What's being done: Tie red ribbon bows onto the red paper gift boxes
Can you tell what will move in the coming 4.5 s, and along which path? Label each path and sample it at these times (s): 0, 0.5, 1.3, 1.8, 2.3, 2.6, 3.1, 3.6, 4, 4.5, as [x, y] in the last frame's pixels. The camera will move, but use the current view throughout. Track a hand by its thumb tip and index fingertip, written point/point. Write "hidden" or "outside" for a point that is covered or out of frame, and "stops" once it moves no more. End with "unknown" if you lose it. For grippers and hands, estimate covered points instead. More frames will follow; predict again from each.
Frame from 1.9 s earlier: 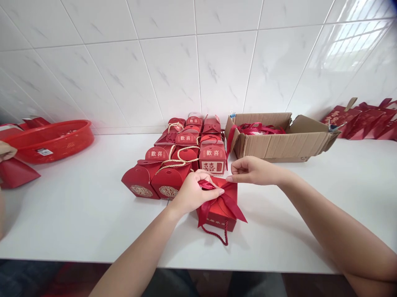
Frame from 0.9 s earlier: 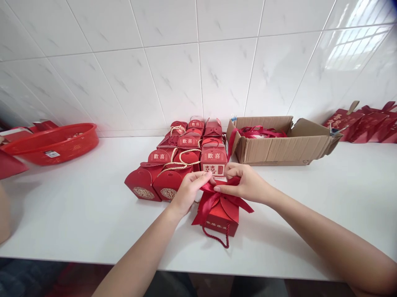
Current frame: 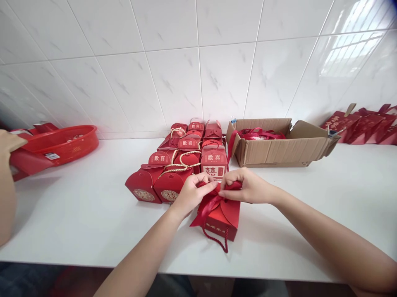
left hand: [218, 182]/[202, 190] [227, 196]/[217, 196] [222, 186]/[211, 196] [216, 179]/[201, 189] [218, 183]/[205, 190] [216, 182]/[201, 188] [225, 197]/[217, 170] [225, 193]/[212, 192] [226, 196]/[213, 193] [225, 196]/[216, 190]
right hand: [222, 195]/[238, 193] [231, 186]/[244, 187] [234, 185]/[248, 187] [241, 187]/[249, 188] [242, 189]/[251, 190] [241, 188]/[250, 189] [246, 197]/[251, 187] [244, 209]/[254, 217] [247, 223]/[253, 233] [221, 240]/[223, 220]

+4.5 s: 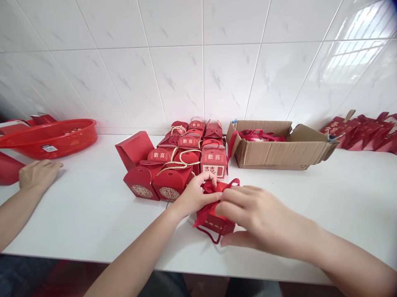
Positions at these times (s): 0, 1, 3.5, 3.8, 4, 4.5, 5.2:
red gift box with ribbon bow and red cord handle: [216, 211] [213, 206] [288, 240] [355, 167] [381, 138] stops
open cardboard box of red ribbons: [279, 147] [279, 147] [279, 147] [279, 147] [279, 147] [275, 136] [280, 136]
left hand: [223, 195]/[215, 189] [225, 195]/[222, 180] [257, 220]/[271, 228] [250, 213]/[253, 201] [250, 214]/[252, 203] [248, 211]/[250, 203] [248, 210]/[249, 203]
right hand: [219, 239]/[221, 218] [217, 222]/[218, 231] unknown

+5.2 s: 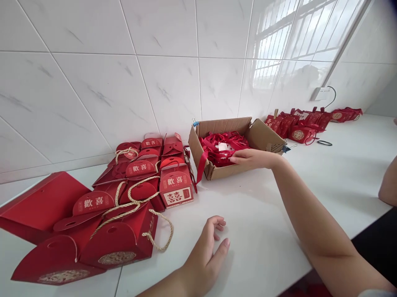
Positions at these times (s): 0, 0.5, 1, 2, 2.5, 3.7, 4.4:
white printed card tag: [224, 148] [224, 148] [228, 151] [230, 142] [262, 136] [242, 230] [242, 230]
left hand: [225, 238]/[225, 225] [229, 249]/[228, 231] [228, 248]/[229, 232] [228, 251]/[229, 232] [228, 251]/[229, 232] [224, 250]/[226, 225] [224, 252]/[227, 227]
right hand: [231, 162]/[234, 164] [243, 159]/[231, 151] [233, 158]/[234, 152] [238, 141]/[242, 142] [262, 127]/[257, 137] [225, 173]/[214, 169] [222, 168]/[221, 168]

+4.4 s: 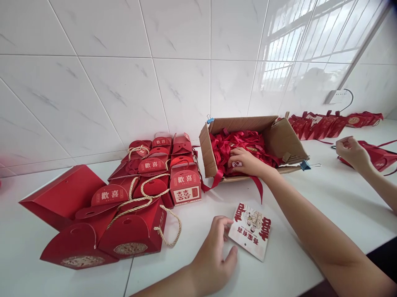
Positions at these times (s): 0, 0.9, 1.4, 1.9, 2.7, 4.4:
red satin ribbon strip: hidden [228, 167] [231, 171] [233, 172] [234, 175] [224, 226]
right hand: [231, 169]/[230, 168] [254, 134]/[259, 137] [256, 134]/[259, 132] [256, 134]/[257, 132] [258, 133]/[259, 134] [263, 206]/[257, 221]

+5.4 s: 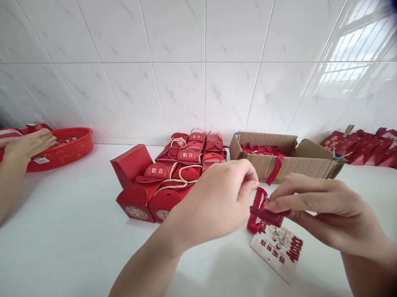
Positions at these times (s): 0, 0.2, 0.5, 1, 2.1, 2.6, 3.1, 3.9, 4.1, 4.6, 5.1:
white printed card tag: [277, 248] [277, 248] [277, 248] [277, 248] [277, 248] [277, 248] [277, 248] [277, 248] [277, 248] [263, 246] [271, 247]
plain red tapered gift box: [132, 165] [132, 165] [132, 165] [132, 165] [119, 153] [222, 170] [257, 193] [254, 197] stops
small dark red leather strap: [268, 216] [270, 203] [275, 210] [270, 206] [285, 218] [338, 254] [310, 241] [283, 246] [286, 248] [289, 252] [306, 263]
left hand: [255, 182]/[254, 195] [257, 184]/[258, 194] [264, 197]/[267, 210] [264, 192]/[262, 206] [121, 142]/[104, 142] [219, 143]/[221, 142] [254, 175]/[259, 168] [254, 179]/[256, 178] [252, 179]/[254, 179] [251, 176]/[253, 176] [253, 176]/[254, 175]
right hand: [284, 207]/[270, 213] [284, 201]/[270, 215] [284, 204]/[267, 218] [279, 201]/[267, 210] [311, 222]/[292, 225] [347, 254]/[329, 247] [297, 240]/[299, 232] [261, 262]/[273, 231] [266, 264]/[275, 233] [267, 267]/[280, 235] [291, 266]/[297, 246]

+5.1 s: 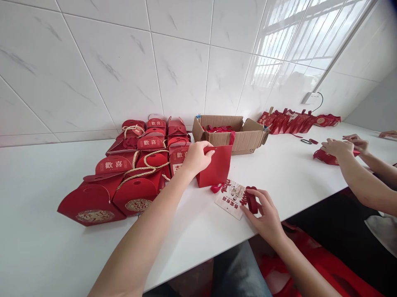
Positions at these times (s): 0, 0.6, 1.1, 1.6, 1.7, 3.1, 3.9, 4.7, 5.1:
white printed card tag: [232, 199] [227, 153] [219, 155] [223, 157] [224, 155] [231, 153] [227, 152] [229, 153] [230, 152]
plain red tapered gift box: [215, 167] [213, 171] [215, 169] [215, 170] [216, 169] [221, 171] [221, 172] [227, 171] [229, 171]
small dark red leather strap: [252, 200] hidden hidden hidden hidden [239, 147] [234, 158] [236, 154] [235, 152]
left hand: [214, 151]/[215, 151] [213, 153]/[215, 154] [220, 146]/[208, 146] [214, 156]/[216, 149] [214, 157]/[216, 152] [220, 153]/[220, 153] [215, 157]/[213, 154] [231, 164]/[219, 156] [237, 163]/[219, 155]
right hand: [244, 205]/[246, 192] [238, 143]/[237, 135] [223, 150]/[221, 144] [223, 148]/[221, 145] [225, 142]/[224, 141] [241, 144]/[242, 134] [232, 156]/[224, 155] [229, 155]/[233, 152] [230, 153]/[237, 155]

